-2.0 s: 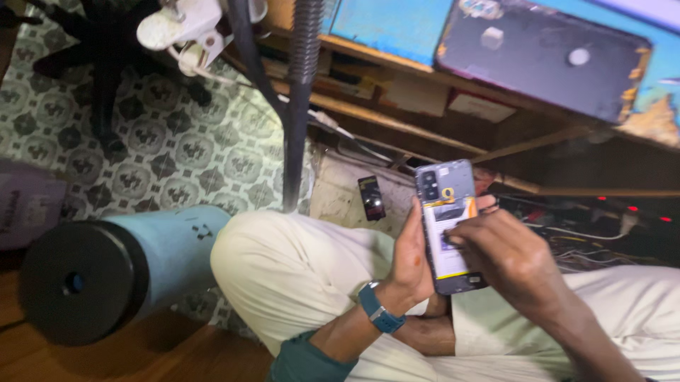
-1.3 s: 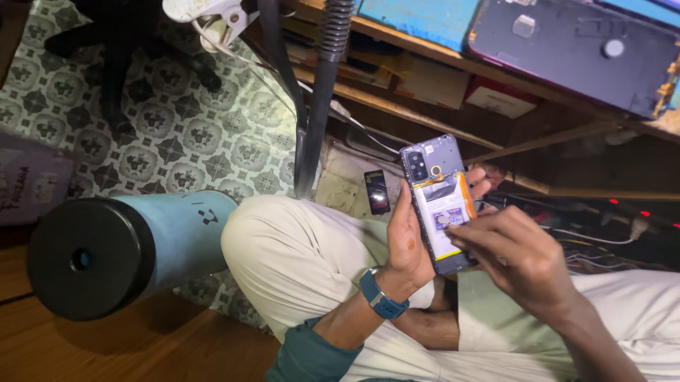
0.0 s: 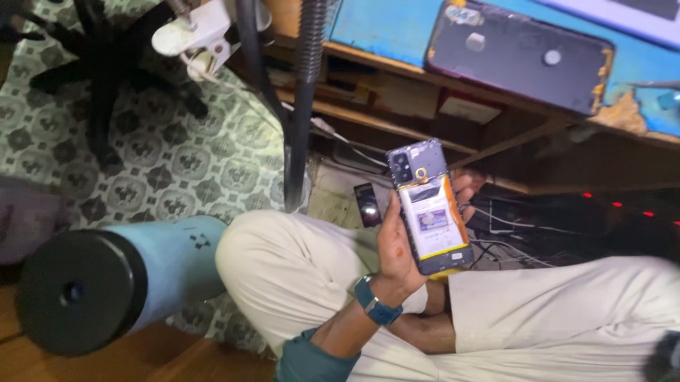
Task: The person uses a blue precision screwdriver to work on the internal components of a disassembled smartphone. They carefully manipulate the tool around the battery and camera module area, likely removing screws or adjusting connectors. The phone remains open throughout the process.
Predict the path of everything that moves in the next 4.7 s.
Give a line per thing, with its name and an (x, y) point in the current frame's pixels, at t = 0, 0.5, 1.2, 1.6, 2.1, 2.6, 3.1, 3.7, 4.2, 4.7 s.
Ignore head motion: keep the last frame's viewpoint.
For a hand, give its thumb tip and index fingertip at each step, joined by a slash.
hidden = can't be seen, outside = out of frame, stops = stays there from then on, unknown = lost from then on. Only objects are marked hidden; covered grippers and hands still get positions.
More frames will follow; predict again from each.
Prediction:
opened smartphone with exposed battery: (430, 208) (433, 207) (430, 204) (428, 206) (425, 206) (426, 206) (443, 213) (461, 232) stops
blue precision screwdriver: hidden hidden (493, 250) (463, 247) (522, 267) (511, 270) (529, 194) (531, 188) (521, 191) (520, 195)
left hand: (390, 189)/(447, 172) (391, 186)/(448, 169) (390, 186)/(450, 168) (388, 187)/(446, 170) (385, 186)/(444, 170) (387, 188)/(444, 172) (407, 193)/(461, 182) (426, 204)/(481, 194) (425, 205)/(480, 199) (424, 204)/(480, 201)

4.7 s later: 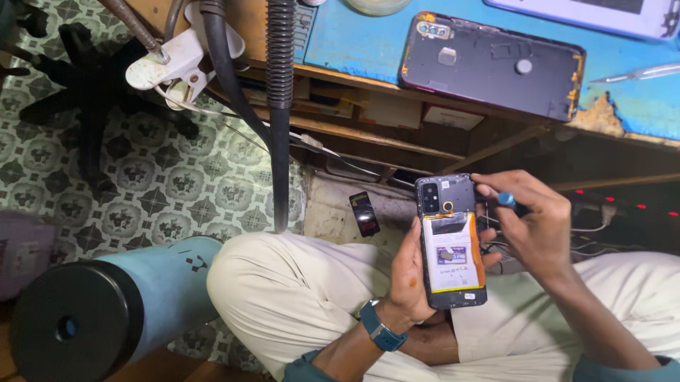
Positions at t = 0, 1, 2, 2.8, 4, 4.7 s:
opened smartphone with exposed battery: (450, 241) (452, 244) (455, 246) (461, 251) stops
blue precision screwdriver: (510, 203) (494, 221) (484, 215) (475, 193) (500, 165) (497, 168)
left hand: (414, 216)/(470, 210) (414, 220)/(465, 225) (420, 222)/(464, 232) (430, 221)/(484, 227) (427, 224)/(475, 234) (427, 222)/(472, 235)
right hand: (492, 194)/(481, 175) (475, 202)/(478, 176) (476, 206)/(476, 191) (468, 200)/(448, 184) (483, 181)/(570, 140) (479, 181)/(547, 148)

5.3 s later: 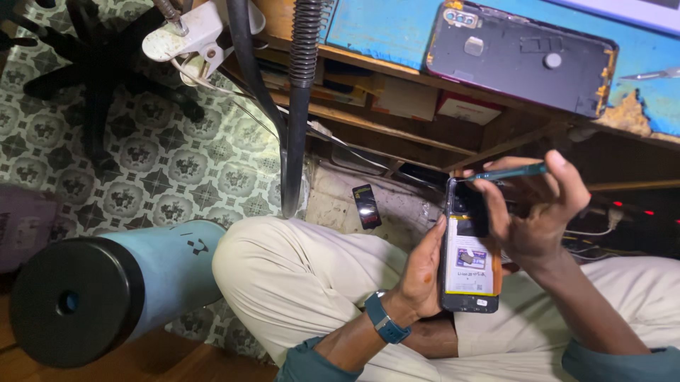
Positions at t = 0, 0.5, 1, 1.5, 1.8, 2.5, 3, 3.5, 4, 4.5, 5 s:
blue precision screwdriver: (505, 173) (496, 180) (502, 177) (497, 177) (498, 174) (497, 179) (487, 180) (487, 186) (485, 182) (485, 178) (595, 186)
left hand: (439, 218)/(480, 233) (442, 217)/(490, 233) (448, 219)/(488, 238) (447, 216)/(492, 229) (445, 214)/(487, 232) (445, 218)/(488, 237) (445, 218)/(491, 224) (447, 219)/(495, 223) (444, 218)/(491, 219) (441, 213)/(484, 231) (434, 209)/(488, 214)
right hand: (483, 182)/(552, 159) (475, 190)/(526, 165) (476, 187)/(532, 154) (477, 189)/(526, 161) (482, 186)/(538, 158) (481, 191)/(535, 165) (471, 192)/(516, 161) (470, 193)/(499, 168) (469, 192)/(504, 164) (469, 187)/(511, 167) (549, 206)/(601, 169)

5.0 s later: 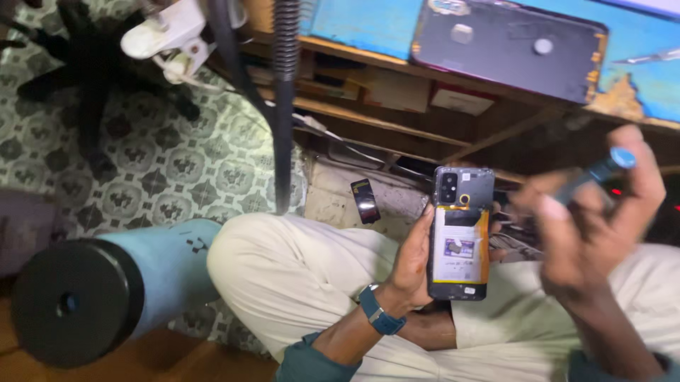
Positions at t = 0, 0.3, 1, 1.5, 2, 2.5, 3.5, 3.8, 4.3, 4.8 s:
opened smartphone with exposed battery: (461, 233) (451, 223) (444, 222) (445, 221) (443, 220) (440, 217) (432, 213) (432, 213) (439, 217) (434, 215)
blue precision screwdriver: (590, 178) (489, 278) (496, 269) (478, 266) (483, 264) (495, 256) (510, 276) (504, 272) (502, 261) (508, 250)
left hand: (430, 204)/(484, 209) (415, 198)/(466, 180) (409, 197)/(460, 179) (408, 199)/(458, 179) (407, 197)/(457, 178) (403, 195)/(450, 175) (394, 192)/(444, 172) (395, 193)/(444, 172) (403, 199)/(455, 179) (396, 196)/(450, 177)
right hand: (543, 200)/(595, 161) (478, 281)/(475, 260) (477, 266)/(483, 254) (477, 266)/(472, 248) (467, 267)/(468, 247) (482, 257)/(479, 246) (485, 268)/(489, 261) (482, 266)/(486, 257) (482, 268)/(493, 260) (485, 262)/(483, 259)

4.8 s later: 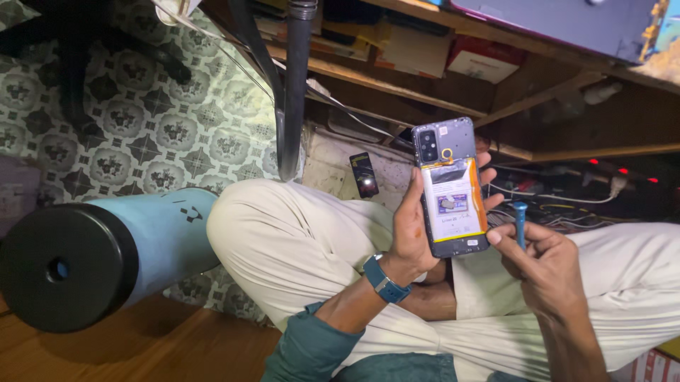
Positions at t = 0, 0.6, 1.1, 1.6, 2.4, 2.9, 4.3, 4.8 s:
blue precision screwdriver: (521, 226) (526, 227) (525, 240) (510, 250) (489, 240) (463, 259) (451, 271) (460, 254)
left hand: (412, 166)/(469, 148) (408, 164)/(466, 145) (405, 164)/(462, 143) (406, 165)/(461, 142) (402, 164)/(457, 141) stops
right hand: (496, 238)/(494, 235) (501, 241)/(496, 235) (498, 245)/(499, 231) (493, 246)/(500, 233) (483, 240)/(488, 226) (465, 259)/(464, 249) (467, 263)/(450, 243) (462, 254)/(460, 241)

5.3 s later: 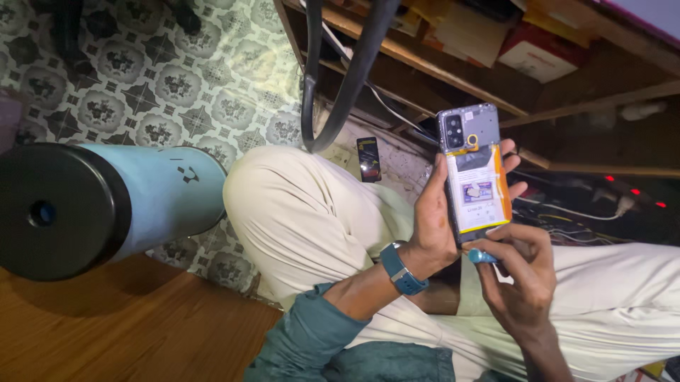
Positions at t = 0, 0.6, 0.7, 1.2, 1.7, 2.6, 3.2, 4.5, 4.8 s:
blue precision screwdriver: (483, 257) (499, 257) (499, 258) (494, 261) (561, 282) (540, 273) stops
right hand: (477, 253)/(477, 242) (476, 251)/(489, 242) (475, 250)/(489, 244) (476, 260)/(491, 246) (536, 273)/(620, 281) (513, 261)/(590, 277) (512, 265)/(559, 256) (513, 264)/(565, 258) (514, 268)/(544, 254)

